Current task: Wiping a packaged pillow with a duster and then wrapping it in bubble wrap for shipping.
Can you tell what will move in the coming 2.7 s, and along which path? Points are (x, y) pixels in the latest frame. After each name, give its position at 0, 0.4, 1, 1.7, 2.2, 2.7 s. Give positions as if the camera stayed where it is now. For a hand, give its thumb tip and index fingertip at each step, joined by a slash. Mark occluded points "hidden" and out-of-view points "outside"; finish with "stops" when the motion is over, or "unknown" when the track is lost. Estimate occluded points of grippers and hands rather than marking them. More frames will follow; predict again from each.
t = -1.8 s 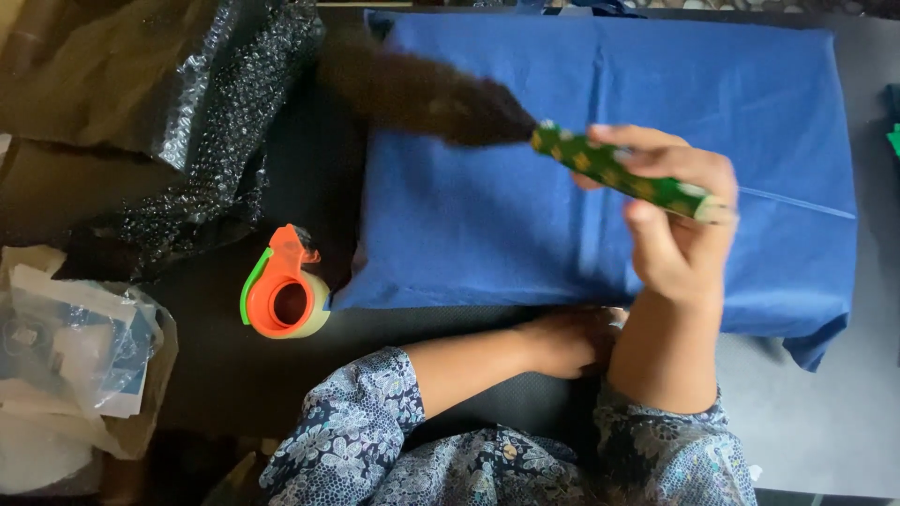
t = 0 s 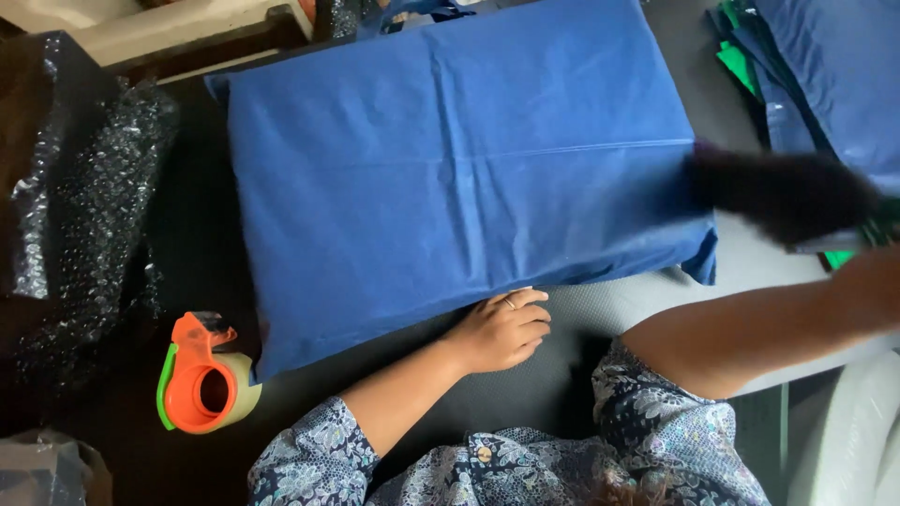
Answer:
feather duster with green handle: hidden (864, 130) (856, 191) (811, 93) outside (819, 185)

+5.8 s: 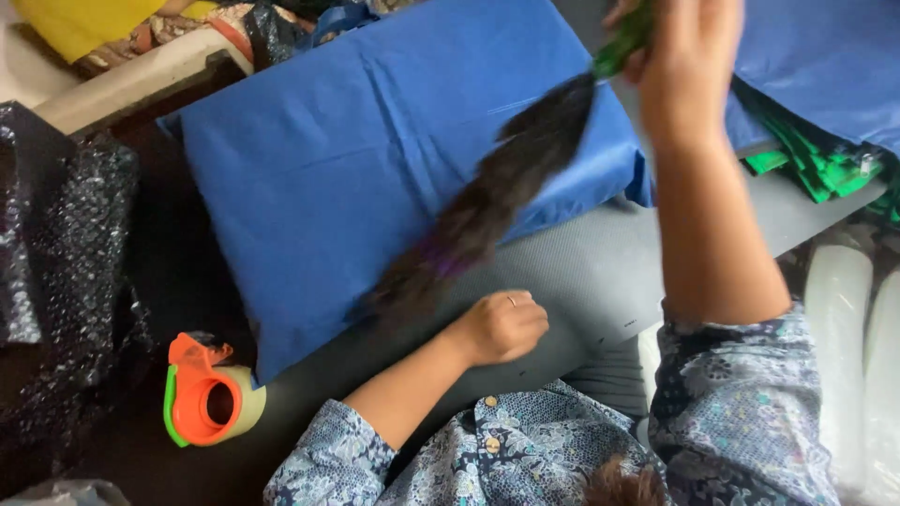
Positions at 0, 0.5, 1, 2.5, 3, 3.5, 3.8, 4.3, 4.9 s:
feather duster with green handle: hidden hidden (878, 48) (840, 62) (840, 62) hidden hidden hidden hidden
pillow packed in blue bag: (401, 162) (401, 162) (401, 162) (517, 99) (767, 36) (693, 61) (513, 130) stops
black bubble wrap sheet: (25, 218) (25, 218) (25, 218) (25, 218) (25, 218) (25, 218) (25, 218) (25, 218) outside
left hand: (540, 325)/(543, 328) (513, 296)/(519, 293) (289, 278)/(286, 268) (335, 289)/(314, 268) (542, 213)/(520, 190) (556, 215)/(516, 172) (400, 246)/(375, 205) (20, 311)/outside outside

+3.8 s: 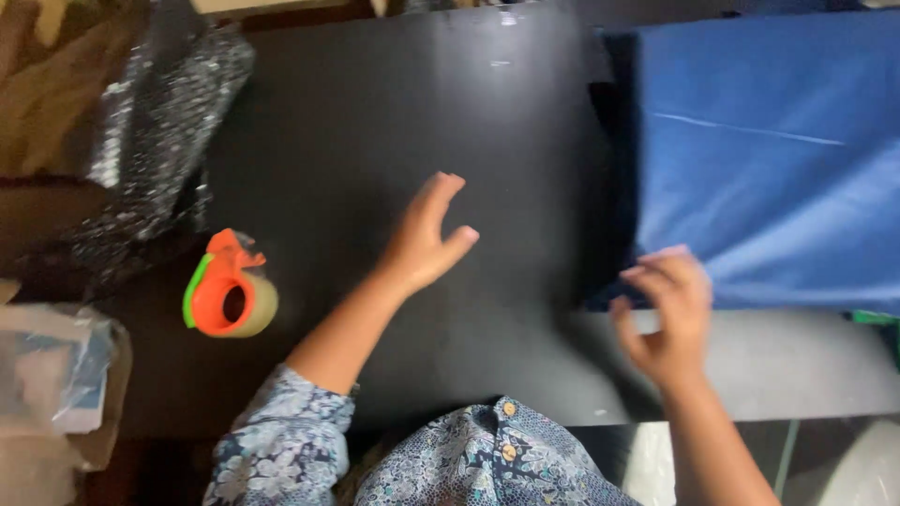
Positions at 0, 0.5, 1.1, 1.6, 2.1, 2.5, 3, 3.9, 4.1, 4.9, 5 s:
black bubble wrap sheet: (77, 98) (77, 98) (46, 82) (542, 124) (503, 160) (477, 209) (495, 239) (485, 211) (486, 215) (481, 204) (479, 205)
orange tape dispenser: (229, 290) (229, 290) (229, 290) (229, 290) (229, 290) (229, 290) (229, 290) (233, 289) (182, 315) (116, 360) (116, 360)
left hand: (465, 232)/(459, 183) (127, 152)/(34, 127) (88, 59)/(32, 36) (412, 245)/(407, 202) (407, 245)/(412, 218) (359, 306)/(358, 312) (350, 311)/(371, 300) (276, 315)/(219, 267) (227, 335)/(168, 297) (494, 359)/(498, 344) (493, 348)/(493, 341)
right hand: (622, 299)/(632, 277) (533, 317)/(534, 284) (531, 317)/(534, 287) (526, 314)/(532, 286) (583, 292)/(623, 246) (620, 294)/(599, 296) (598, 315)/(600, 309) (550, 237)/(568, 230) (569, 229)/(571, 229) (577, 220)/(572, 225) (578, 218)/(573, 221)

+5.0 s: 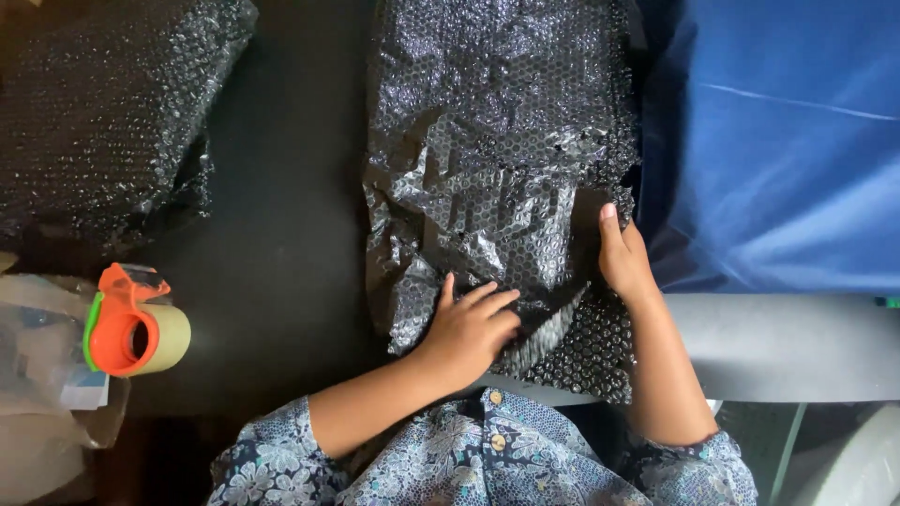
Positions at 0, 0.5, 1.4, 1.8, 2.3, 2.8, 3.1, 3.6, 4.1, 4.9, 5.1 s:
pillow packed in blue bag: (787, 134) (787, 134) (787, 134) (787, 134) (787, 134) (787, 134) (787, 134) (787, 134) (857, 88) (869, 136) (852, 142)
black bubble wrap sheet: (499, 183) (429, 184) (334, 171) (294, 178) (300, 176) (346, 165) (402, 161) (449, 147) (436, 148) (449, 146) (414, 155)
left hand: (513, 333)/(512, 326) (271, 217)/(265, 188) (96, 311)/(91, 322) outside (309, 270)/(285, 226) (322, 262)/(286, 223) (442, 208)/(415, 153) (615, 195)/(607, 119) (595, 239)/(596, 136) (651, 200)/(646, 174) (556, 138)/(554, 117)
right hand: (607, 199)/(598, 202) (605, 206)/(601, 201) (550, 195)/(560, 187) (519, 165)/(560, 133) (294, 260)/(316, 230) (588, 119)/(600, 108) (691, 148)/(687, 135) (689, 265)/(717, 194) (897, 152)/outside (823, 242)/(802, 216) (721, 279)/(737, 222)

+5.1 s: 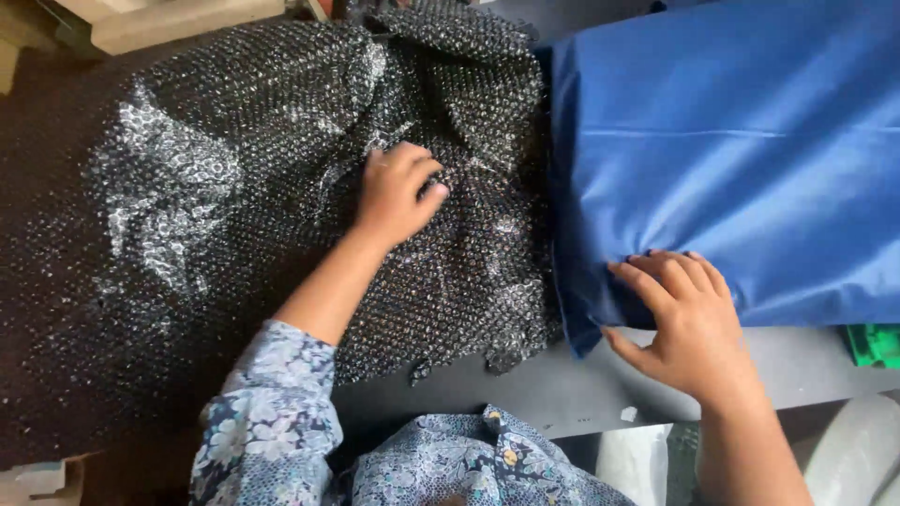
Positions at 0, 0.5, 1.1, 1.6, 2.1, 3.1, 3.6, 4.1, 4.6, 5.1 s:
pillow packed in blue bag: (745, 162) (706, 165) (706, 165) (723, 184) (802, 166) (750, 193) (729, 171) (392, 191) (279, 233) (260, 232)
black bubble wrap sheet: (295, 218) (305, 209) (313, 184) (275, 217) (326, 244) (266, 251) (266, 251) (266, 251) (266, 251) (316, 382)
left hand: (444, 184)/(442, 163) (393, 104)/(404, 80) (363, 88)/(351, 44) (529, 247)/(531, 194) (539, 316)/(565, 211) (600, 287)/(533, 214) (573, 254)/(591, 198) (135, 256)/(107, 214) (114, 296)/(97, 269) (118, 300)/(94, 277)
right hand: (604, 325)/(610, 265) (458, 149)/(445, 109) (487, 66)/(512, 12) (569, 277)/(612, 270) (784, 188)/(823, 203) unknown

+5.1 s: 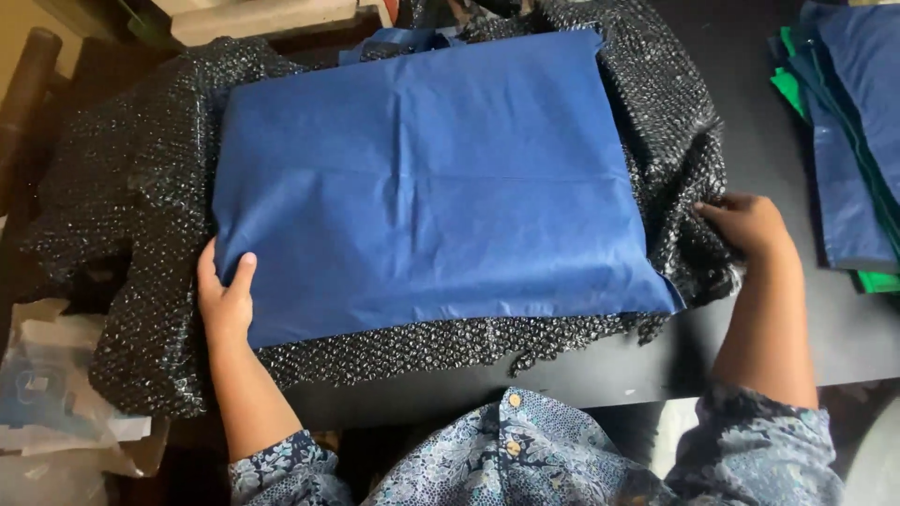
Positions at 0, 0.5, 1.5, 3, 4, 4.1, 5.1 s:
pillow packed in blue bag: (429, 190) (429, 190) (429, 190) (429, 190) (429, 190) (429, 190) (449, 201)
black bubble wrap sheet: (422, 344) (416, 342) (587, 206) (672, 169) (650, 192) (644, 199) (700, 174)
left hand: (248, 258)/(221, 237) (367, 214)/(345, 185) (554, 232)/(583, 219) (556, 226)/(553, 206) (101, 357)/(101, 349) (106, 340)/(121, 339) (216, 282)/(209, 286)
right hand: (692, 208)/(709, 214) (597, 226)/(598, 204) (628, 122)/(620, 118) (864, 175)/outside (816, 310)/(815, 305) (774, 318)/(795, 297) (644, 75)/(652, 77)

